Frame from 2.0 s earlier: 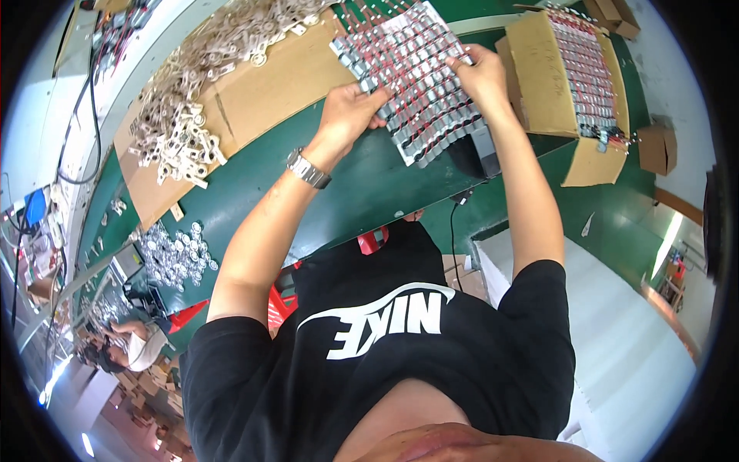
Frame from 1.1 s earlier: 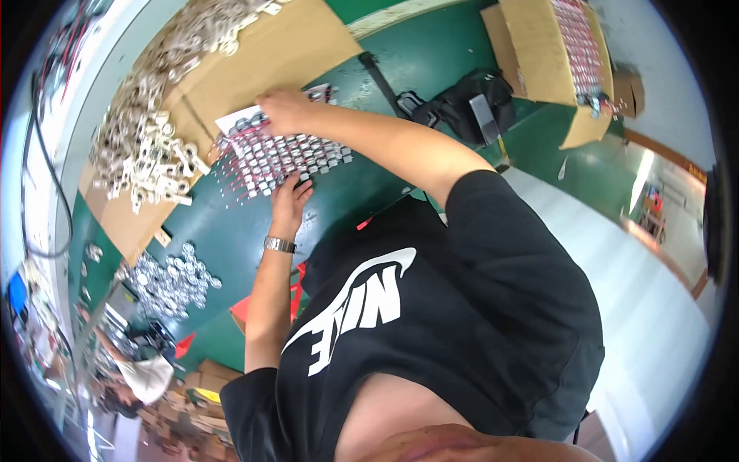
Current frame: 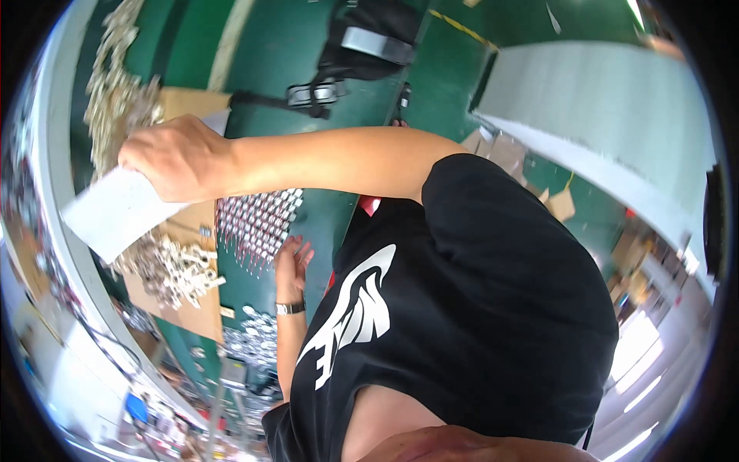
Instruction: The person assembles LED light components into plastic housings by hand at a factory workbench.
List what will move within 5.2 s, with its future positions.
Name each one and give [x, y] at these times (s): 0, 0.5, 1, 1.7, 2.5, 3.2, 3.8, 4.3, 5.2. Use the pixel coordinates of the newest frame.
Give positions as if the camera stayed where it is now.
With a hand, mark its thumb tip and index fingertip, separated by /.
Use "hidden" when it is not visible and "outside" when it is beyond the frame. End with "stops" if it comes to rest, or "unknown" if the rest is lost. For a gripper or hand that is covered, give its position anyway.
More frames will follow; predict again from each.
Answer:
batch of small motors with red wires: [259, 219] [259, 219] [259, 219] [259, 219] [259, 219] [259, 219] [259, 219] [259, 219] [252, 201]
white backing sheet: [139, 194] [327, 97] [349, 198] [377, 155] [528, 221] [529, 233] [529, 233] hidden hidden
small wired motor: [206, 231] [206, 231] [206, 231] [206, 231] [206, 231] [206, 231] [206, 231] [206, 231] [191, 221]
left hand: [297, 242]/[295, 235] [368, 200]/[368, 172] [344, 211]/[338, 193] [352, 182]/[367, 160] [356, 180]/[371, 165] [349, 176]/[367, 161] [311, 255]/[308, 248] [247, 270]/[236, 266] [242, 221]/[222, 234]
right hand: [142, 176]/[138, 165] [405, 71]/[406, 74] [388, 138]/[379, 143] [406, 158]/[403, 164] [547, 239]/[547, 235] [468, 216]/[473, 220] [504, 301]/[470, 314] [304, 357]/[275, 355] [192, 211]/[177, 209]

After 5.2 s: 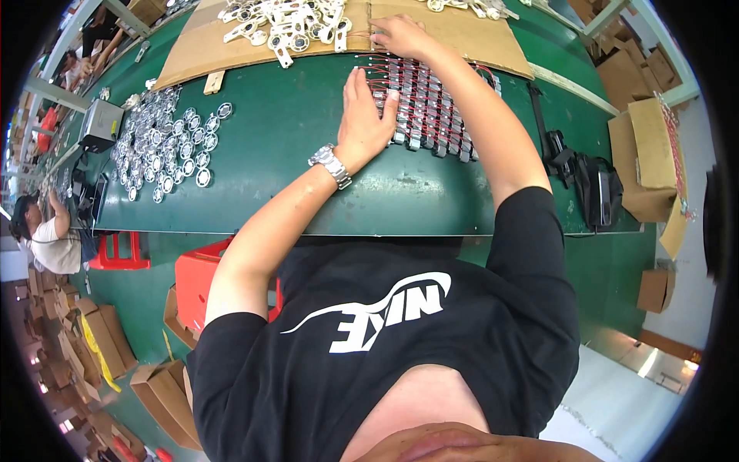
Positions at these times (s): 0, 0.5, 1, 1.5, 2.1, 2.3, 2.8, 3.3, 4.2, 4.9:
small wired motor: [378, 30] [389, 26] [469, 72] hidden hidden hidden hidden hidden hidden [481, 83]
heap of cream housings fitted with motors: [294, 23] [294, 23] [294, 23] [278, 22] [281, 6] [282, 10] [269, 12] [288, 9] [246, 14] [261, 12]
left hand: [393, 96]/[357, 71] [416, 96]/[385, 69] [369, 76]/[356, 56] [349, 42]/[343, 23] [283, 11]/[283, 5] outside [252, 73]/[258, 56] [253, 3]/outside outside outside
right hand: [369, 38]/[367, 22] [377, 25]/[378, 22] [475, 74]/[482, 76] [388, 37]/[399, 18] [351, 39]/[371, 27] [348, 41]/[370, 24] [346, 45]/[369, 25] [345, 46]/[369, 26] [353, 33]/[366, 26] outside/[514, 7]

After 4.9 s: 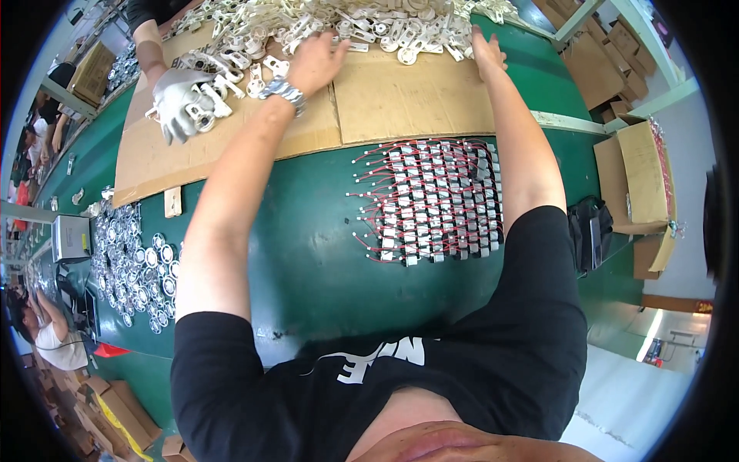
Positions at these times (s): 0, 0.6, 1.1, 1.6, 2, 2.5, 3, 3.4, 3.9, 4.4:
small wired motor: [482, 170] [482, 170] [482, 170] [482, 170] [482, 170] [482, 170] [482, 170] [485, 169] [481, 173] [379, 178]
bunch of cream plastic housings: [410, 32] [405, 50] [372, 76] [303, 151] [276, 233] [287, 250] stops
cream plastic housing: hidden hidden hidden hidden [246, 156] [251, 148] [295, 146] [292, 147] [308, 146] [298, 123]
left hand: [350, 42]/[334, 40] [388, 31]/[370, 26] [363, 36]/[360, 44] [277, 109]/[291, 109] [255, 179]/[251, 171] [257, 149]/[243, 141] [298, 137]/[300, 131] [284, 133]/[294, 125] [297, 138]/[306, 130] [274, 115]/[288, 119]
right hand: [474, 28]/[495, 34] [433, 29]/[445, 25] [371, 46]/[385, 41] [297, 126]/[321, 96] [280, 228]/[276, 189] [389, 117]/[385, 103] [492, 119]/[491, 111] [481, 176]/[481, 155] [480, 176]/[481, 160] [382, 178]/[381, 149]

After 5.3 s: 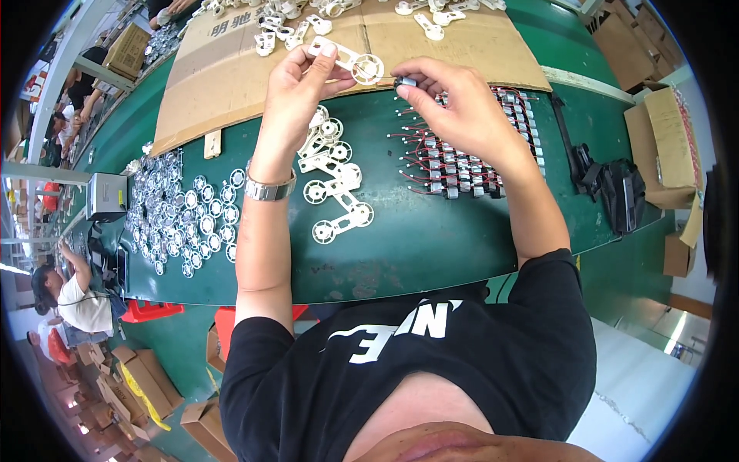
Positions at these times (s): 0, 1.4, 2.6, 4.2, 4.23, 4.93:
cream plastic housing: [348, 60] [377, 69] [386, 71] [390, 67] [388, 66] [278, 40]
left hand: [330, 50]/[339, 56] [372, 63]/[371, 67] [372, 63]/[378, 62] [375, 63]/[381, 63] [374, 62]/[379, 63] [271, 36]/[267, 50]
right hand: [405, 91]/[402, 78] [400, 92]/[406, 75] [396, 93]/[386, 69] [403, 72]/[389, 68] [403, 71]/[389, 66] [428, 78]/[431, 74]

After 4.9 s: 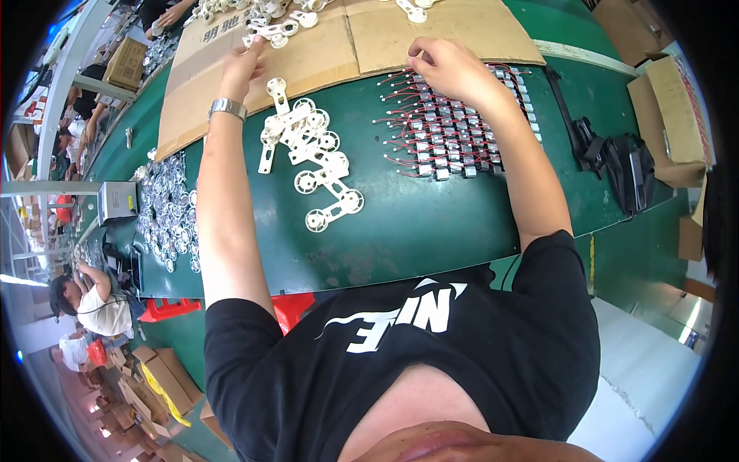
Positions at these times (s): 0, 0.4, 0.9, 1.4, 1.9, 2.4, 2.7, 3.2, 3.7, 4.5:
cream plastic housing: [279, 98] [279, 92] [300, 50] [284, 59] [294, 58] [303, 55] [312, 62] [316, 65] [323, 68] [315, 70]
small wired motor: hidden hidden hidden [505, 76] [448, 39] [392, 44] [377, 53] [377, 64] [377, 71] [375, 65]
left hand: [259, 35]/[259, 48] [285, 95]/[268, 98] [310, 57]/[305, 57] [309, 57]/[304, 50] [329, 61]/[329, 49] [321, 54]/[332, 45] [336, 63]/[347, 51] [344, 71]/[351, 56] [355, 77]/[358, 63] [352, 72]/[354, 59]
right hand: [412, 60]/[416, 57] [462, 44]/[459, 40] [497, 41]/[494, 37] [510, 83]/[504, 67] [442, 52]/[440, 24] [387, 57]/[389, 35] [374, 70]/[380, 51] [379, 78]/[375, 57] [382, 80]/[373, 61] [386, 76]/[375, 58]

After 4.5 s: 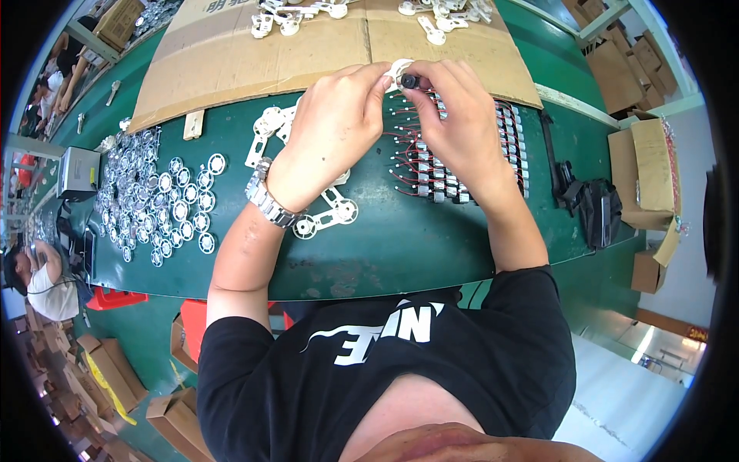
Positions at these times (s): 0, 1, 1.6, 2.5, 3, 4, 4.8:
cream plastic housing: [393, 76] [386, 81] [401, 89] [398, 92] [329, 47] [266, 47] [266, 47]
small wired motor: [410, 81] [408, 82] [416, 89] [413, 89] [343, 41] hidden hidden
cream plastic housing: hidden hidden hidden hidden hidden [283, 74] [363, 60]
left hand: [385, 82]/[387, 69] [378, 83]/[380, 79] [386, 90]/[400, 77] [387, 89]/[397, 83] [324, 49]/[322, 44] [284, 91]/[276, 80] [363, 68]/[371, 58]
right hand: [416, 95]/[414, 74] [418, 94]/[412, 76] [409, 106]/[398, 70] [409, 101]/[395, 79] [433, 80]/[426, 53] [438, 179]/[436, 172] [429, 222]/[442, 198]

